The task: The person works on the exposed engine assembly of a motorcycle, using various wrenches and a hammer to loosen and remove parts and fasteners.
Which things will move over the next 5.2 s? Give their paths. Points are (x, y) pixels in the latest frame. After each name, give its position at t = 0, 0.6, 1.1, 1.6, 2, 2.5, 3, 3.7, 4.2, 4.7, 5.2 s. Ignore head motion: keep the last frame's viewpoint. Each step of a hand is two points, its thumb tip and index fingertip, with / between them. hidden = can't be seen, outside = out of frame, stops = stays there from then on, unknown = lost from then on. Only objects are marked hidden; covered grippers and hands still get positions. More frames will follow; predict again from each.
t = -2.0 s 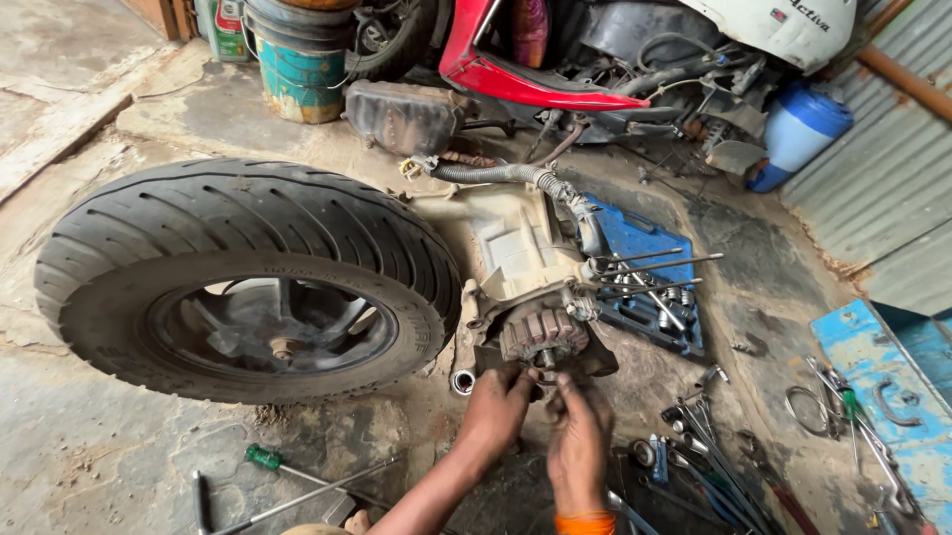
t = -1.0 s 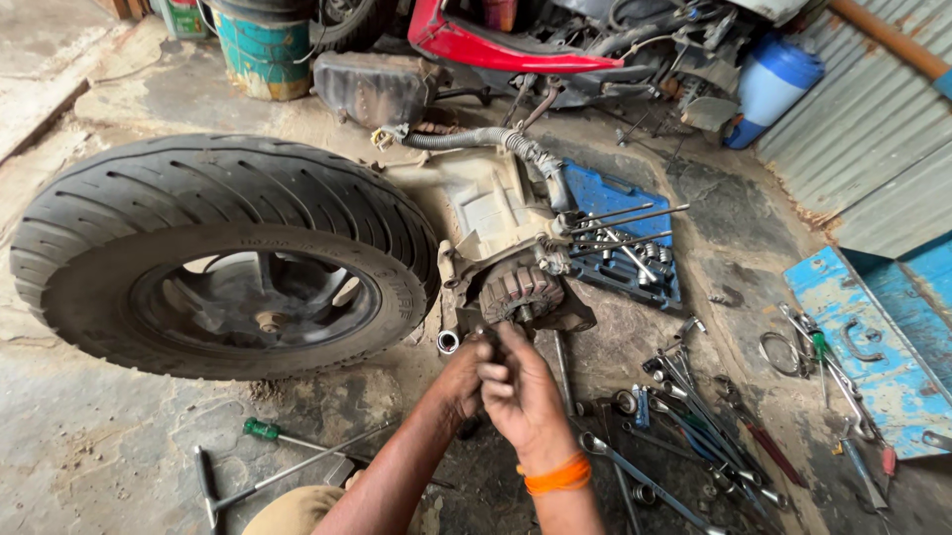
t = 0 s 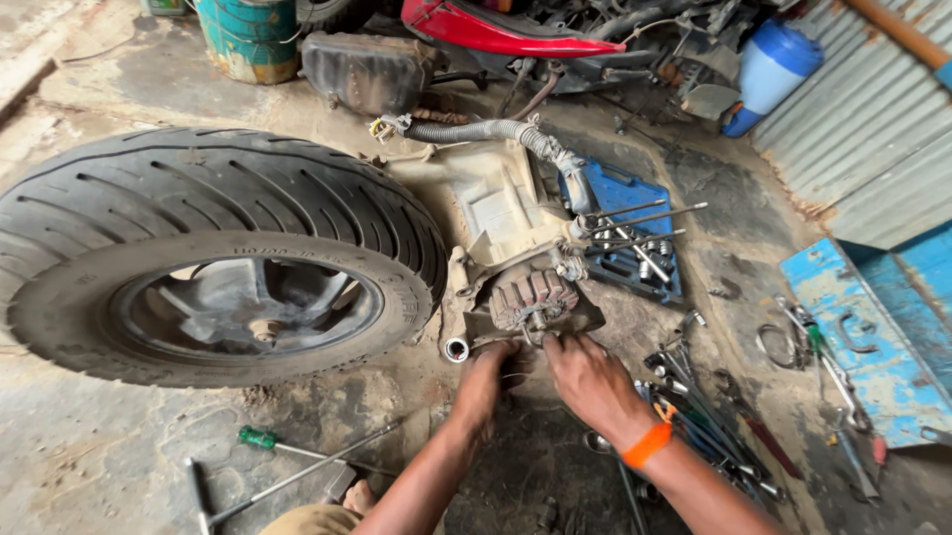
L-shaped Allen key: (533, 342) (541, 347) (511, 353) (501, 353) (533, 341) (557, 338) (509, 348) (526, 343) (551, 345) (508, 352) (519, 353)
left hand: (509, 347)/(524, 352) (535, 333)/(537, 345) (499, 376)/(501, 359) (478, 360)/(493, 362) (490, 342)/(514, 354) (529, 328)/(542, 337) (500, 366)/(515, 375) (485, 350)/(513, 361) (532, 341)/(548, 348) (473, 367)/(479, 378) (483, 344)/(503, 361)
right hand: (562, 357)/(558, 336) (561, 342)/(556, 343) (509, 367)/(523, 362) (466, 367)/(464, 374) (557, 353)/(559, 330) (587, 334)/(580, 334) (447, 378)/(456, 364) (539, 357)/(541, 342) (580, 336)/(577, 335) (469, 383)/(462, 358) (518, 368)/(495, 354)

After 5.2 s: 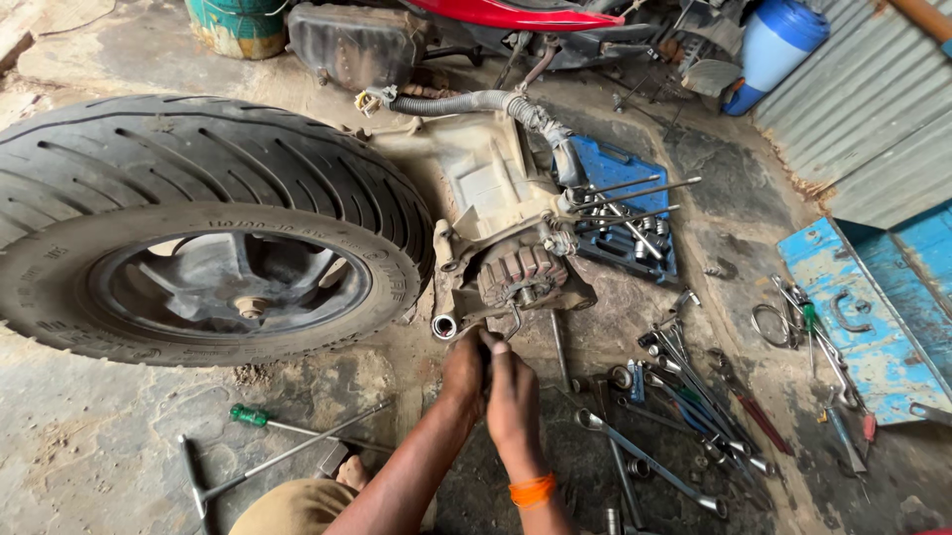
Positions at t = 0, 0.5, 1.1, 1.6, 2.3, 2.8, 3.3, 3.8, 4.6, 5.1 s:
L-shaped Allen key: (510, 331) (552, 310) (502, 320) (533, 326) (508, 328) (498, 343) (565, 411) (539, 418) (514, 397) (509, 399)
left hand: (474, 323)/(495, 340) (497, 314)/(516, 335) (476, 323)/(505, 332) (480, 323)/(506, 335) (475, 334)/(501, 347) (480, 326)/(501, 338) (505, 319)/(502, 325) (498, 313)/(511, 318) stops
right hand: (508, 346)/(486, 332) (527, 319)/(527, 315) (497, 340)/(494, 340) (545, 325)/(582, 298) (511, 347)/(513, 331) (513, 347)/(503, 348) (561, 418)/(568, 419) (536, 411)/(551, 394) (509, 414)/(517, 401) (505, 413)/(513, 402)

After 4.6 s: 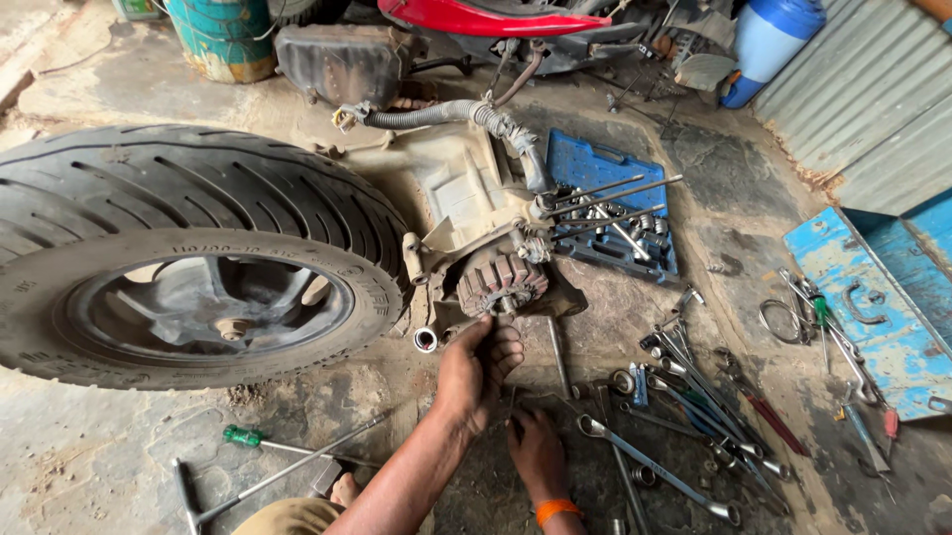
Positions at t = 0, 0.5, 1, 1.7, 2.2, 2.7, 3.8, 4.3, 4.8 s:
L-shaped Allen key: (513, 404) (509, 406) (507, 406) (509, 408) (529, 425) (554, 375) (509, 301) (490, 309) (487, 320)
long steel stator bolt: (492, 312) (493, 312) (492, 315) (501, 330) hidden hidden (493, 479) stops
left hand: (487, 318)/(506, 323) (487, 317)/(501, 321) (479, 322)/(495, 324) (490, 338)/(513, 342) (511, 395)/(510, 396) (500, 456)/(496, 446) (477, 309)/(455, 345) (470, 316)/(452, 320) (470, 339)/(464, 327)
right hand: (509, 421)/(517, 408) (506, 420)/(514, 409) (509, 419)/(520, 400) (509, 422)/(519, 408) (533, 404)/(534, 409) (558, 379)/(549, 368) (523, 303)/(518, 314) (508, 303)/(501, 308) (517, 299)/(516, 304)

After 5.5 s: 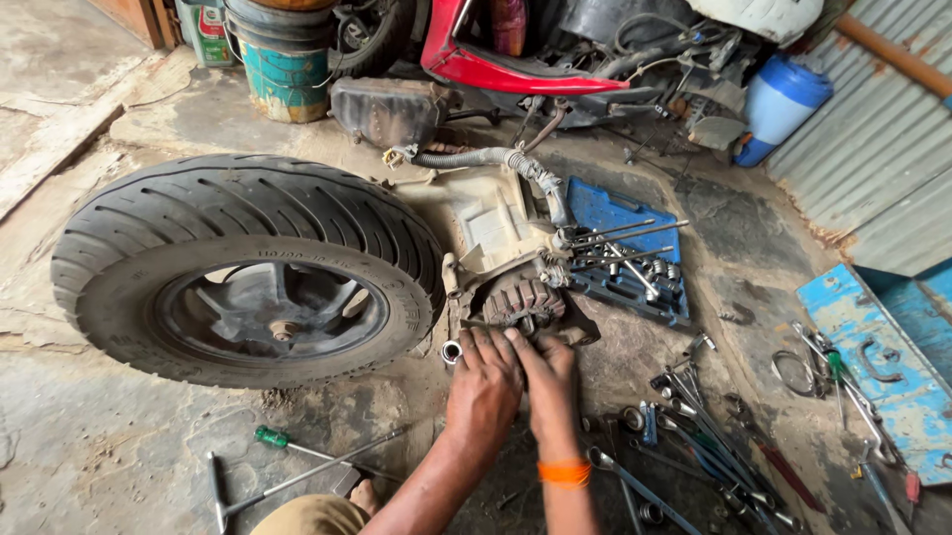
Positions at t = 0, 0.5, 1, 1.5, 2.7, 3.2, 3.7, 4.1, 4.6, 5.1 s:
L-shaped Allen key: (494, 325) (502, 341) (490, 345) (490, 345) (500, 340) (500, 344) (504, 342) stops
T-handle socket wrench: (312, 473) (312, 473) (312, 473) (320, 465) (335, 389) (357, 377) (399, 390) (413, 391) (471, 396) (422, 386)
left hand: (500, 367)/(490, 328) (492, 378)/(487, 338) (419, 414)/(408, 376) (285, 488)/(277, 460) (269, 439)/(302, 375) (293, 410)/(325, 366) (407, 395)/(382, 417) (427, 388)/(413, 413) (483, 396)/(472, 415) (431, 396)/(415, 414)
right hand: (518, 335)/(511, 340) (509, 342)/(504, 354) (423, 500)/(427, 480) (398, 448)/(392, 432) (534, 332)/(526, 338) (533, 335)/(528, 341) (532, 333)/(525, 341) (532, 330)/(520, 337) (527, 333)/(517, 333) (486, 354)/(488, 351)

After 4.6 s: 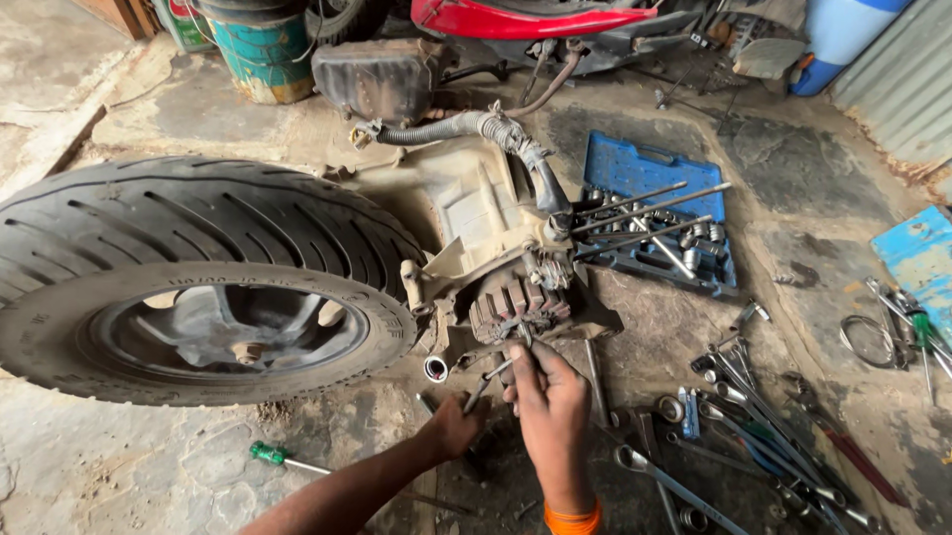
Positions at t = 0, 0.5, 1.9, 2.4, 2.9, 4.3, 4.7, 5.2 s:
L-shaped Allen key: (501, 367) (496, 361) (498, 346) (530, 335) (526, 332) (551, 347) (520, 352) (479, 358)
T-handle socket wrench: (472, 404) (415, 398) (327, 419) stops
left hand: (486, 403)/(476, 423) (428, 405)/(411, 426) (482, 386)/(476, 384) (524, 360)/(518, 366) (530, 336)/(543, 364) (528, 335)/(548, 335) (525, 350)/(548, 342) (489, 353)/(504, 358)
right hand: (514, 353)/(504, 350) (464, 382)/(469, 374) (507, 384)/(474, 372) (541, 354)/(516, 348) (543, 362)/(545, 349) (577, 332)/(584, 336) (513, 339)/(516, 343) (485, 376)/(492, 360)

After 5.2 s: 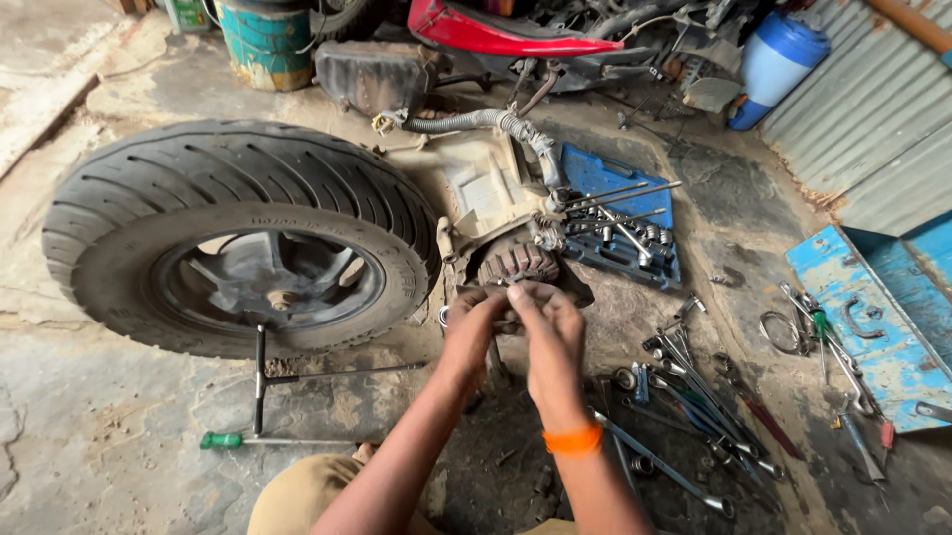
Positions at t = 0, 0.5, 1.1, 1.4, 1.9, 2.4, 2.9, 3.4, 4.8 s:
L-shaped Allen key: (501, 291) (506, 269) (520, 294) (524, 295) (529, 281) (557, 286) (551, 295) (558, 279) (535, 296)
left hand: (508, 291)/(517, 297) (491, 259)/(486, 268) (515, 302)/(502, 298) (515, 313)/(503, 315) (535, 286)/(523, 300) (536, 282)/(553, 301) (537, 286)/(542, 300) (529, 281)/(543, 295) (542, 299)/(528, 316)
right hand: (515, 293)/(517, 287) (517, 278)/(518, 292) (502, 319)/(497, 329) (506, 329)/(498, 324) (533, 325)/(534, 319) (591, 308)/(586, 298) (570, 301)/(567, 300) (568, 265)/(565, 267) (547, 307)/(544, 300)

